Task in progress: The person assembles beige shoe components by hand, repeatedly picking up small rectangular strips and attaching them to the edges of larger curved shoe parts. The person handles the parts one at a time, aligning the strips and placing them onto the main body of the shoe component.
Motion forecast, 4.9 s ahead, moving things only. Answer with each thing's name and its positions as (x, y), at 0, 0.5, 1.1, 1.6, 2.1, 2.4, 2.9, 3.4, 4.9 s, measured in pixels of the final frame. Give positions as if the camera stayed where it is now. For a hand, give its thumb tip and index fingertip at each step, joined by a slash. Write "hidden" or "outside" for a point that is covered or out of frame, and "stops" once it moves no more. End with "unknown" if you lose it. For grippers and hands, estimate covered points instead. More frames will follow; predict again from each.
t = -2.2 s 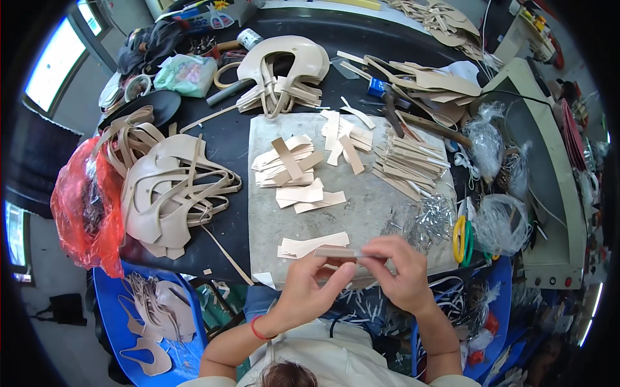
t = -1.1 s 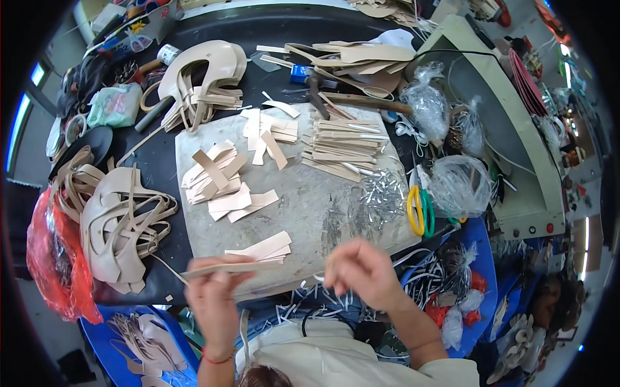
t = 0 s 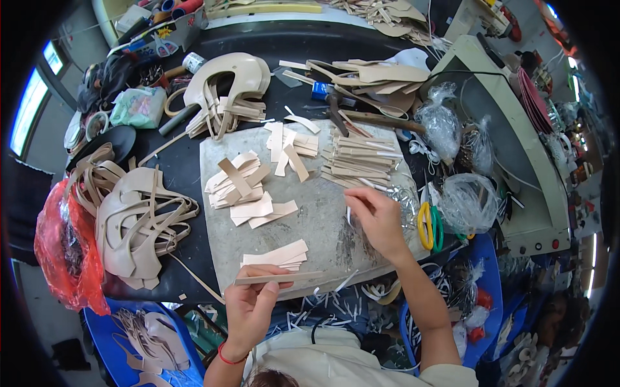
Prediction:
narrow beige strip: (278, 278) (271, 273) (265, 272) (251, 294) (276, 293) (274, 301) (255, 299) (266, 266) (203, 323)
curved beige shoe upper: (128, 211) (128, 211) (128, 211) (128, 211) (128, 211) (128, 211) (128, 211) (124, 226) (203, 304)
small silver metal piece: hidden hidden hidden hidden (325, 300) (309, 301) (286, 300) hidden hidden
left hand: (272, 281)/(277, 275) (267, 278)/(274, 272) (258, 279)/(264, 264) (244, 297)/(251, 289) (269, 293)/(274, 289) (271, 302)/(275, 299) (249, 301)/(253, 298) (134, 239)/(132, 227) (165, 307)/(165, 301)
right hand: (351, 205)/(352, 193) (346, 244)/(349, 237) (337, 250)/(341, 244) (354, 240)/(356, 232) (340, 305)/(335, 296) (315, 310)/(311, 295) (323, 305)/(328, 281) (287, 275)/(277, 266) (211, 321)/(208, 320)

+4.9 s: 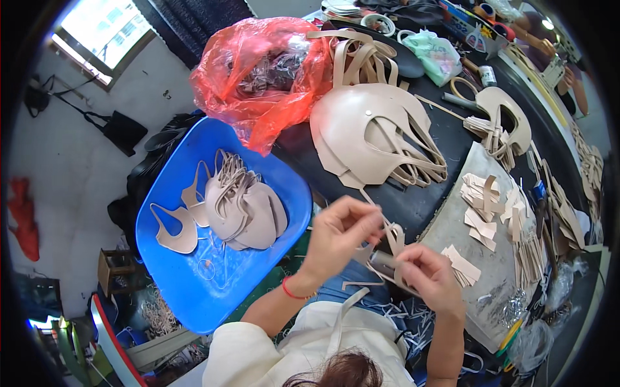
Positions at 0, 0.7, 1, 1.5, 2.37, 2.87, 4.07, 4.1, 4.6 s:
narrow beige strip: (387, 260) (426, 236) (437, 259) (425, 262) (430, 283) (422, 287) (459, 290) (455, 291) (460, 224)
curved beige shoe upper: (383, 242) (390, 242) (412, 251) (415, 251) (406, 256) (409, 260) (430, 264) (429, 265) (375, 139)
left hand: (371, 216)/(373, 211) (401, 263)/(404, 239) (423, 265)/(427, 248) (423, 263)/(426, 249) (416, 274)/(415, 268) (420, 286)/(420, 279) (444, 292)/(454, 275) (442, 294)/(452, 276) (452, 218)/(461, 199)
right hand: (402, 266)/(396, 262) (435, 252)/(432, 241) (452, 269)/(454, 255) (437, 267)/(437, 259) (435, 285)/(442, 275) (431, 295)/(438, 281) (466, 294)/(474, 282) (463, 296)/(470, 284) (509, 259)/(512, 252)

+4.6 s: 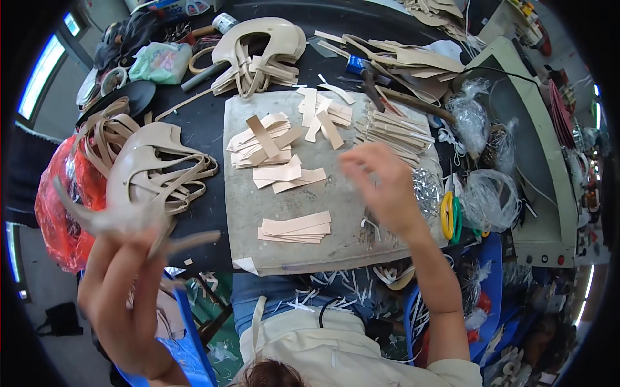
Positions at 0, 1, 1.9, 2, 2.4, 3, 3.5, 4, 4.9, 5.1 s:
narrow beige strip: (189, 242) (194, 215) (194, 215) (194, 215) (194, 215) (194, 215) (194, 215) (194, 215) hidden hidden
curved beige shoe upper: (121, 218) (136, 184) (136, 184) (136, 184) (136, 184) (136, 184) (136, 184) (136, 184) (152, 209) (161, 205)
narrow beige strip: hidden (346, 197) (255, 227) (256, 227) (303, 246) (298, 239) (298, 245) (273, 229) (261, 253) (231, 259)
left hand: (170, 249)/(164, 225) (336, 262)/(339, 246) (253, 230)/(263, 223) (249, 228)/(258, 220) (298, 248)/(306, 241) (294, 241)/(306, 232) (295, 248)/(306, 238) (250, 236)/(253, 227) (190, 269)/(175, 238) (202, 271)/(187, 251)
right hand: (350, 175)/(350, 164) (373, 203)/(372, 195) (355, 291)/(349, 282) (368, 290)/(365, 280) (407, 221)/(407, 210) (343, 256)/(342, 242) (334, 254)/(344, 243) (298, 244)/(280, 221) (270, 253)/(261, 246) (246, 260)/(239, 253)

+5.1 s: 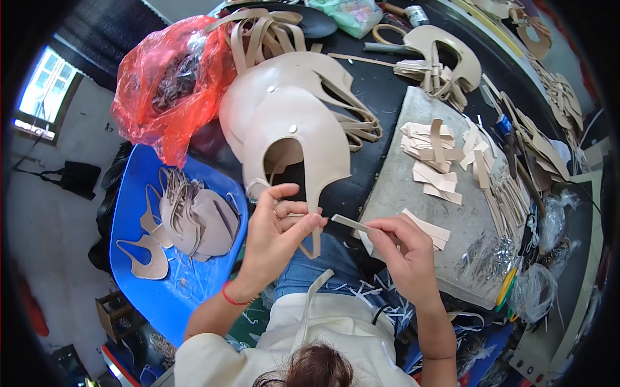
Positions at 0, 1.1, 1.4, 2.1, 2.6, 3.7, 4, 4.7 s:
curved beige shoe upper: (294, 134) (306, 147) (302, 149) (307, 150) (353, 147) (403, 180) (396, 174) (450, 48)
narrow beige strip: (358, 226) (333, 240) (336, 239) (326, 238) (390, 233) (415, 264) hidden hidden
left hand: (316, 222)/(304, 194) (302, 235)/(308, 227) (311, 242)/(317, 234) (315, 242)/(315, 238) (372, 241)/(370, 230) (384, 266)/(382, 250) (378, 271)/(385, 255) (454, 78)/(449, 64)
right hand: (373, 234)/(370, 225) (322, 241)/(321, 237) (330, 239)/(341, 226) (336, 246)/(340, 217) (424, 249)/(429, 233) (416, 267)/(419, 244) (398, 272)/(402, 250) (506, 234)/(509, 228)

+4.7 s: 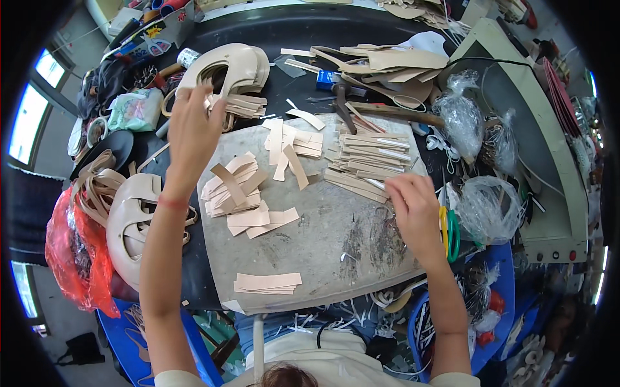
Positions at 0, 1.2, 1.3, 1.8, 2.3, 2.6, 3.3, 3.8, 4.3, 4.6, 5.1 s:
curved beige shoe upper: (126, 223) (126, 223) (126, 223) (126, 223) (126, 223) (126, 223) (126, 223) (126, 223) (108, 243) (192, 297) (213, 303)
narrow beige strip: hidden (285, 294) (284, 296) (238, 279) (266, 292) (276, 285) (273, 290) (255, 280) (240, 260) (227, 291) (222, 304)
small silver metal piece: hidden hidden hidden hidden hidden (355, 259) (304, 287) hidden hidden hidden hidden
left hand: (220, 103)/(210, 94) (291, 296)/(294, 295) (291, 298)/(293, 296) (240, 285)/(246, 278) (266, 294)/(271, 290) (272, 287)/(277, 283) (272, 293)/(277, 288) (222, 284)/(221, 269) (131, 271)/(120, 259) (199, 311)/(193, 290) (223, 313)/(219, 291)
right hand: (395, 192)/(394, 183) (312, 300)/(298, 291) (309, 300)/(297, 292) (363, 290)/(354, 284) (409, 242)/(406, 229) (363, 271)/(361, 259) (311, 288)/(317, 272) (274, 287)/(252, 272) (255, 268)/(248, 260) (239, 295)/(232, 287) (232, 307)/(227, 300)

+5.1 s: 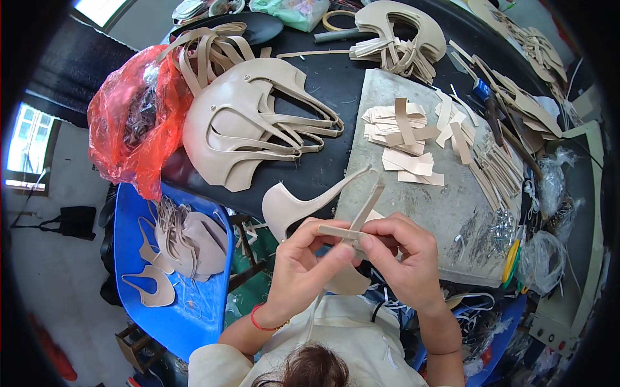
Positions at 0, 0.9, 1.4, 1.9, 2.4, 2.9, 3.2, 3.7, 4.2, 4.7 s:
curved beige shoe upper: (318, 230) (320, 242) (320, 241) (345, 231) (339, 230) (335, 235) (315, 240) (222, 114) stops
narrow beige strip: (349, 235) (366, 259) (358, 254) (401, 263) (392, 240) (389, 261) (365, 281) (290, 155) (299, 151) (299, 151)
narrow beige strip: hidden hidden hidden hidden hidden hidden hidden hidden (476, 195) (386, 229)
left hand: (347, 245)/(345, 220) (346, 260)/(349, 248) (359, 256)/(356, 251) (391, 255)/(386, 243) (389, 236)/(383, 223) (374, 265)/(371, 247) (334, 287)/(339, 267) (280, 145)/(285, 128) (392, 241)/(398, 227) (394, 241)/(399, 240)
right hand: (364, 242)/(360, 233) (368, 263)/(381, 248) (368, 264)/(370, 249) (428, 255)/(433, 244) (417, 241)/(425, 229) (394, 271)/(398, 256) (364, 292)/(371, 271) (485, 186)/(486, 181) (469, 204)/(471, 192) (414, 249)/(422, 234)

